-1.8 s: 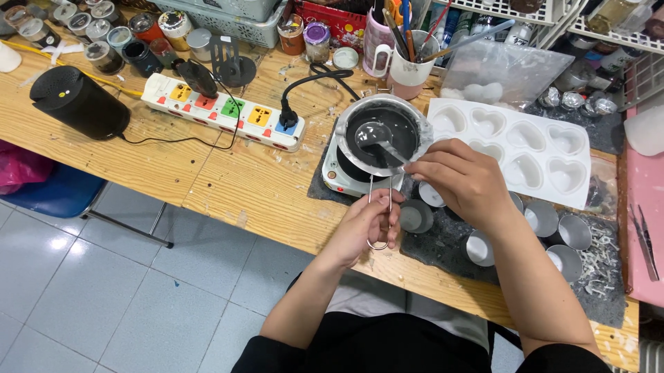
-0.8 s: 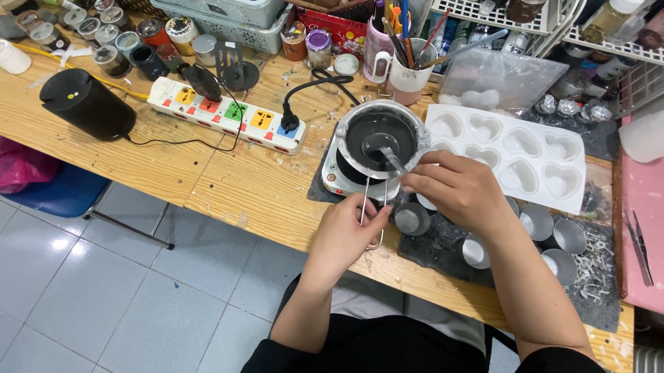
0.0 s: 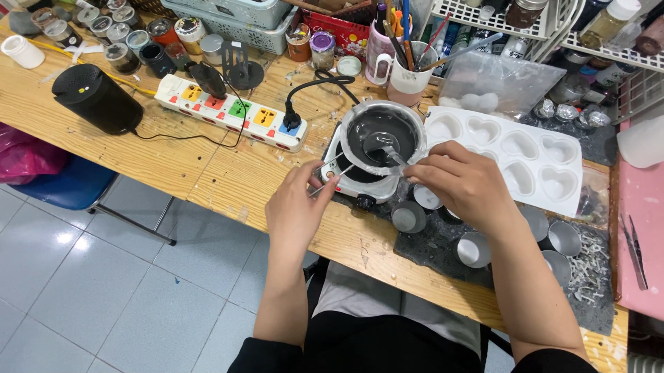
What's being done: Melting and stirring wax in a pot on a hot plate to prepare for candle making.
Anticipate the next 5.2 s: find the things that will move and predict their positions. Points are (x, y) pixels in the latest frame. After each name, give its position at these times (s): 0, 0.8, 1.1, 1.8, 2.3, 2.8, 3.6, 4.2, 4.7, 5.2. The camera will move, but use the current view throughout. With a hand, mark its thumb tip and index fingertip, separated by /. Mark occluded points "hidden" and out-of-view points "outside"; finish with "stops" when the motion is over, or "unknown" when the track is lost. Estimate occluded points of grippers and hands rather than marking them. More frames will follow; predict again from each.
metal spoon: (394, 155) (399, 153) (402, 149) (416, 132) (426, 145) (424, 137) (412, 141) (419, 136) (412, 148) (422, 147)
small aluminium cup: (380, 147) (380, 149) (388, 146) (390, 140) (379, 146) (373, 149) (372, 154) (392, 149) (393, 150) (375, 152)
right hand: (419, 181)/(409, 171) (427, 177)/(420, 167) (425, 174)/(416, 162) (435, 155)/(435, 149) (453, 135)/(443, 138) (472, 130)/(456, 134) (450, 148)/(443, 153) (451, 149)/(447, 153) (428, 158)/(428, 159) (477, 120)/(459, 131)

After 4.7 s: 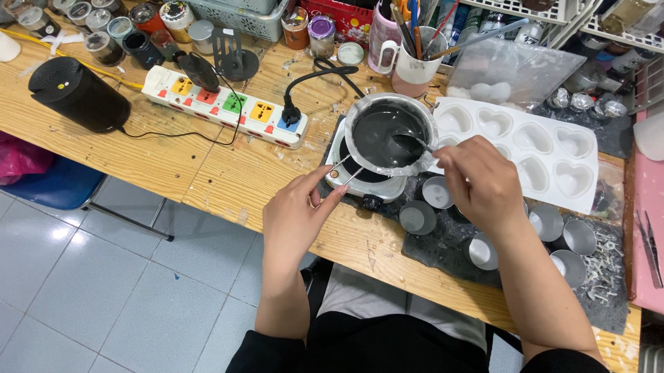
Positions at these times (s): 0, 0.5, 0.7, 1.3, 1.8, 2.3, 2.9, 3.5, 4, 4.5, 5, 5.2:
metal spoon: (419, 144) (428, 142) (430, 141) (432, 118) (432, 140) (424, 107) stops
metal tweezers: (649, 249) (649, 249) (649, 249) (649, 249) (649, 249) (649, 224) (642, 233) (533, 179) (413, 108) (408, 104) (406, 114) (407, 122)
small aluminium cup: (400, 148) (379, 149) (378, 147) (374, 141) stops
left hand: (347, 192)/(328, 168) (346, 192)/(329, 168) (345, 192)/(329, 169) (346, 192)/(328, 168) (348, 194)/(333, 171) (357, 212)/(342, 185) (368, 214)/(349, 187) (369, 217)/(350, 189) (371, 214)/(353, 191) (381, 200)/(382, 189) (389, 181)/(392, 198) (392, 186)/(391, 200)
right hand: (439, 158)/(438, 159) (490, 114)/(471, 126) (491, 114)/(471, 126) (468, 132)/(461, 131) (461, 155)/(462, 135) (631, 222)/(653, 215) (633, 254)/(644, 258) (517, 183)/(516, 161) (400, 116)/(399, 108) (393, 114)/(401, 106) (391, 128)/(394, 104) (394, 136)/(388, 114)

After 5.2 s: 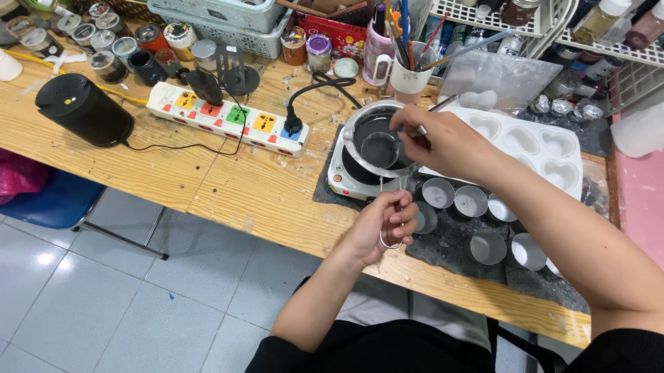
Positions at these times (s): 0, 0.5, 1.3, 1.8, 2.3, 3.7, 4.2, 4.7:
metal tweezers: (417, 131) (419, 143) (429, 172) (431, 177) (431, 177) (441, 169) (431, 166) (426, 172)
small aluminium cup: (381, 149) (397, 139) (399, 147) (399, 151) (400, 151) (409, 149) (402, 148) (400, 151)
right hand: (403, 144)/(397, 124) (441, 172)/(423, 166) (444, 184)/(431, 195) (441, 185)/(434, 200) (442, 185)/(436, 199) (445, 177)/(443, 192) (444, 187)/(435, 194) (441, 196)/(434, 202)

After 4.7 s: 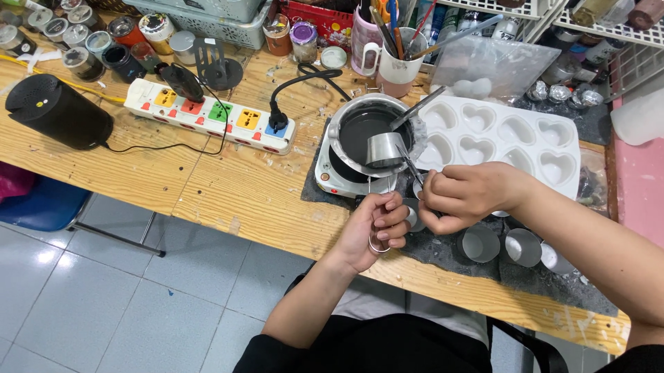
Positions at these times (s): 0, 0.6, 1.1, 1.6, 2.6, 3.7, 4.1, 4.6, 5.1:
metal tweezers: (414, 171) (477, 140) (513, 153) (476, 152) (539, 190) (510, 193) (535, 179) (440, 125) (476, 135)
small aluminium cup: (386, 149) (414, 143) (447, 142) (440, 129) (464, 174) (445, 221) stops
small aluminium cup: hidden (466, 196) (466, 196) (466, 196) (466, 196) (466, 196) (474, 182) (391, 141) (377, 149)
right hand: (431, 194)/(423, 201) (467, 148)/(475, 138) (500, 153)/(515, 141) (473, 171)/(478, 161) (516, 187)/(529, 179) (501, 195)/(508, 183) (529, 178)/(542, 168) (430, 128)/(441, 113) (467, 136)/(484, 120)

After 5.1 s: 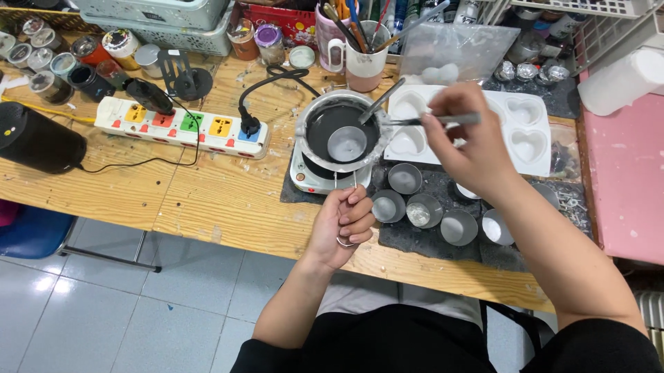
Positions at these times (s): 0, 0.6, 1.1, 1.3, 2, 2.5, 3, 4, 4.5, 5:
metal tweezers: (434, 120) (662, 183) (651, 196) (631, 197) (631, 202) stops
small aluminium cup: (468, 189) (468, 189) (468, 189) (468, 189) (468, 189) (482, 178) (475, 179) (476, 173) (476, 173) (535, 137)
left hand: (351, 189)/(348, 204) (334, 182)/(342, 201) (327, 200)/(361, 196) (333, 223)/(354, 211) (471, 231)/(470, 218) (462, 204)/(455, 197) (476, 204)/(464, 197) (475, 206)/(458, 193) (478, 211)/(456, 198) (480, 210)/(454, 204)
right hand: (425, 122)/(439, 105) (662, 180)/outside (648, 201)/(659, 206) (630, 205)/(641, 211) (548, 198)/(569, 179) (487, 192)/(503, 155) (482, 196)/(485, 190) (476, 189)/(483, 189) (486, 177)/(485, 177) (544, 147)/(541, 148)

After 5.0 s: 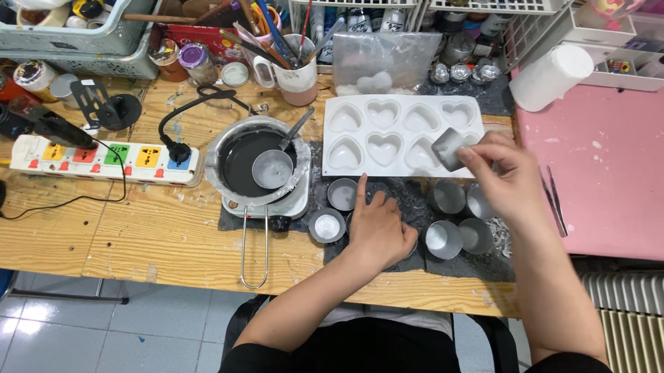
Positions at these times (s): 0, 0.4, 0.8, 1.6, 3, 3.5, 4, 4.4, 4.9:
small aluminium cup: (450, 149) (448, 169) (451, 167) (418, 176) (373, 193) stops
small aluminium cup: (327, 226) (327, 226) (327, 226) (327, 226) (327, 226) (316, 218) (318, 218) (323, 198) (416, 185)
left hand: (407, 226)/(386, 220) (410, 213)/(404, 186) (424, 212)/(404, 184) (425, 225)/(419, 211) (341, 269)/(341, 253) (339, 270)/(337, 251) (342, 269)/(332, 245) (344, 269)/(333, 246) (337, 265)/(329, 236)
right hand: (454, 161)/(453, 162) (454, 179)/(454, 177) (456, 179)/(456, 177) (428, 202)/(426, 190) (355, 250)/(352, 235) (326, 238)/(329, 232) (328, 233)/(328, 231) (334, 202)/(334, 200) (417, 205)/(422, 199)

